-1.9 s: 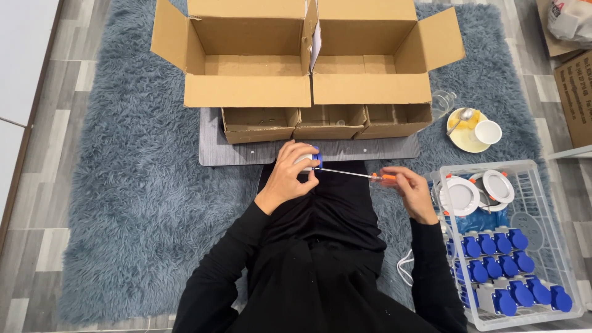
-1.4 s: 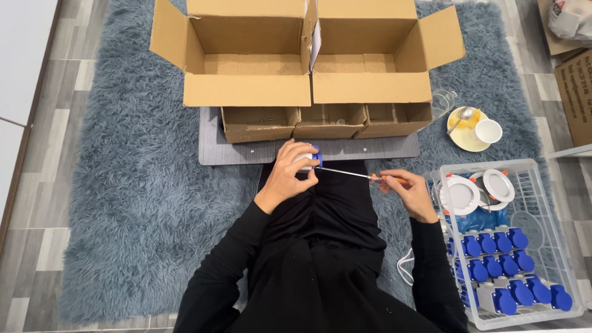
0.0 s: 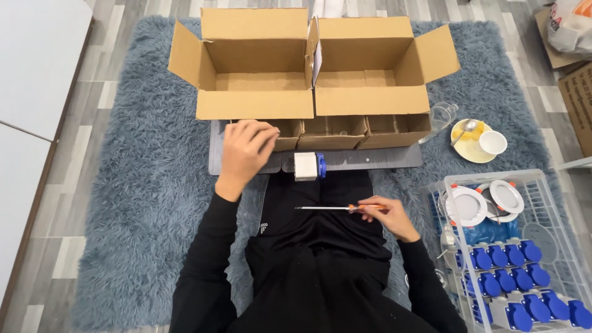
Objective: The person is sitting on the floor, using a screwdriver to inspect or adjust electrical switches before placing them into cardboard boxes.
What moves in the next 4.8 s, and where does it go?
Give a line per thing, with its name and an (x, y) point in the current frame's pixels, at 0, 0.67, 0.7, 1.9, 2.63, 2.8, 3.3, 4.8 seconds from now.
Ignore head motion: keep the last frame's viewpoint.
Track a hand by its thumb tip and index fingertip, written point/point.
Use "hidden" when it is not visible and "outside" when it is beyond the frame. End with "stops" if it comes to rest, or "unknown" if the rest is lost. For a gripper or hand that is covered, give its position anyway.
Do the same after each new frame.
orange-handled screwdriver: (344, 208) (323, 222) (323, 222) (328, 228) (333, 230) (333, 230) (333, 230) (344, 203)
blue socket head with flip lid: (321, 166) (322, 166) (322, 166) (314, 176) (323, 192) (309, 188) (297, 183) (287, 183)
left hand: (276, 132)/(278, 131) (320, 182)/(330, 161) (319, 181)/(330, 161) (323, 191)/(318, 175) (336, 208)/(326, 194) (324, 202)/(309, 189) (310, 198)/(291, 184) (294, 178)/(296, 175)
right hand: (366, 207)/(360, 202) (339, 227)/(336, 219) (338, 227)/(335, 219) (339, 227)/(337, 218) (348, 180)/(344, 178) (382, 162)/(376, 163) (410, 135)/(411, 127) (355, 214)/(355, 203)

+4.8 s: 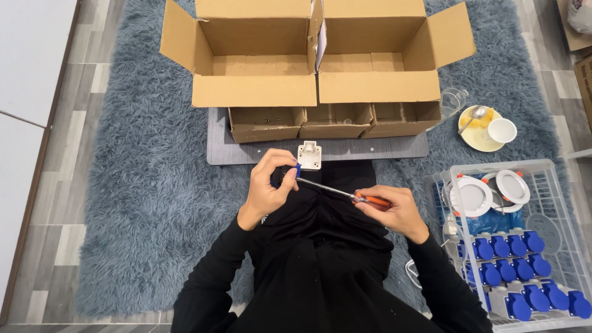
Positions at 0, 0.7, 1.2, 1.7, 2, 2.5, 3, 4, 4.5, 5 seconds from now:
orange-handled screwdriver: (348, 194) (348, 193) (347, 194) (332, 202) (335, 195) (335, 197) (338, 197) (335, 203) (330, 209) (330, 204)
left hand: (296, 169)/(297, 165) (296, 166)/(295, 170) stops
right hand: (359, 204)/(359, 193) (357, 202)/(359, 191) (356, 202)/(359, 192) (341, 215)/(339, 204) (344, 206)/(343, 193) (346, 207)/(342, 198) (347, 207)/(344, 196) (342, 212)/(338, 206) (343, 214)/(331, 217) (341, 213)/(333, 208)

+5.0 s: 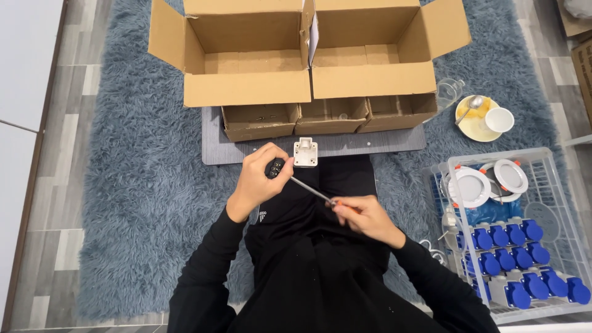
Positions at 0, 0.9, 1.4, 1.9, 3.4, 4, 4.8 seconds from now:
orange-handled screwdriver: (327, 199) (329, 200) (332, 199) (328, 197) (315, 215) stops
blue socket head with flip lid: (276, 168) (275, 169) (277, 167) (276, 164) (285, 169) (314, 185) (314, 190)
left hand: (293, 157)/(287, 166) (292, 156)/(286, 164) (293, 156)/(287, 163) (292, 154)/(284, 162) (290, 171)/(291, 161) (304, 167)/(328, 175) (297, 169)/(319, 191)
right hand: (339, 208)/(331, 203) (339, 208)/(330, 201) (339, 210)/(336, 198) (333, 208)/(332, 193) (327, 203)/(329, 190) (306, 194)/(317, 167) (340, 194)/(321, 184)

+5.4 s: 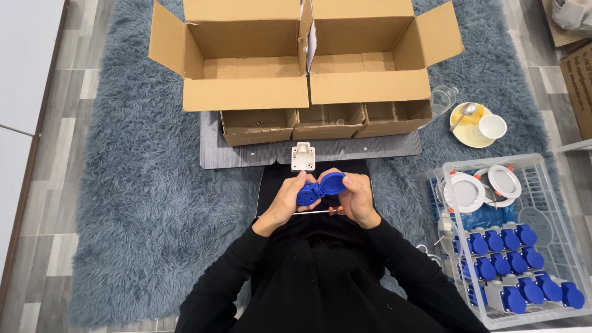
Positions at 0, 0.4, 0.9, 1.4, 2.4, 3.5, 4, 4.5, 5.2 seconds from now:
blue socket head with flip lid: (315, 191) (315, 191) (316, 181) (316, 174) (315, 175) (315, 175) (314, 180) (307, 168) hidden
left hand: (303, 170)/(316, 196) (303, 171)/(321, 182) (317, 188)/(321, 169) (320, 184)/(318, 159) (318, 190)/(312, 159) (315, 187)/(312, 162) (317, 193)/(318, 168) (307, 174)/(307, 154) unknown
right hand: (343, 175)/(327, 181) (312, 212)/(320, 177) (311, 198)/(323, 165) (324, 181)/(324, 155) (327, 183)/(325, 161) (331, 180)/(325, 160) (324, 183)/(322, 164) (332, 180)/(324, 165) (350, 164)/(348, 152)

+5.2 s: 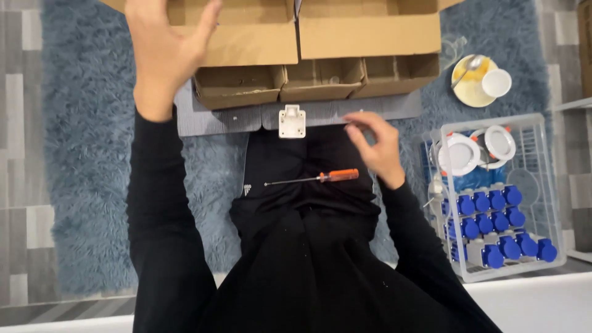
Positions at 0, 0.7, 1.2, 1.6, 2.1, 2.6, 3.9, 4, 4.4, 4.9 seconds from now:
white socket base: (292, 122) (292, 122) (299, 129) (303, 130) (311, 123) stops
right hand: (350, 132)/(347, 118) (355, 127)/(354, 123) (353, 122)/(351, 119) (345, 119)/(344, 116) (334, 121)/(331, 118) (324, 128)/(321, 127) stops

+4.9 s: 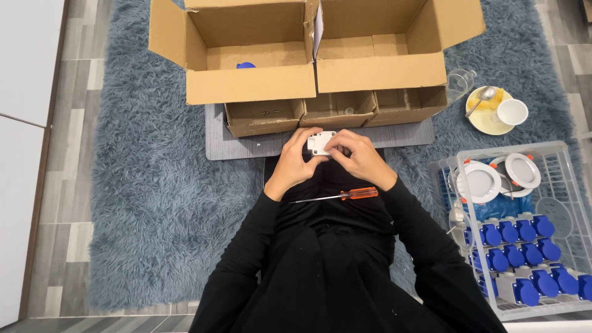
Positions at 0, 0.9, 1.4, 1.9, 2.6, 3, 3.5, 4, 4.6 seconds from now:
right hand: (333, 151)/(329, 152) (333, 146)/(330, 146) (336, 143)/(334, 143) (328, 146)/(326, 145) (330, 152)/(328, 151) (331, 150)/(329, 149) (324, 140)/(320, 139) stops

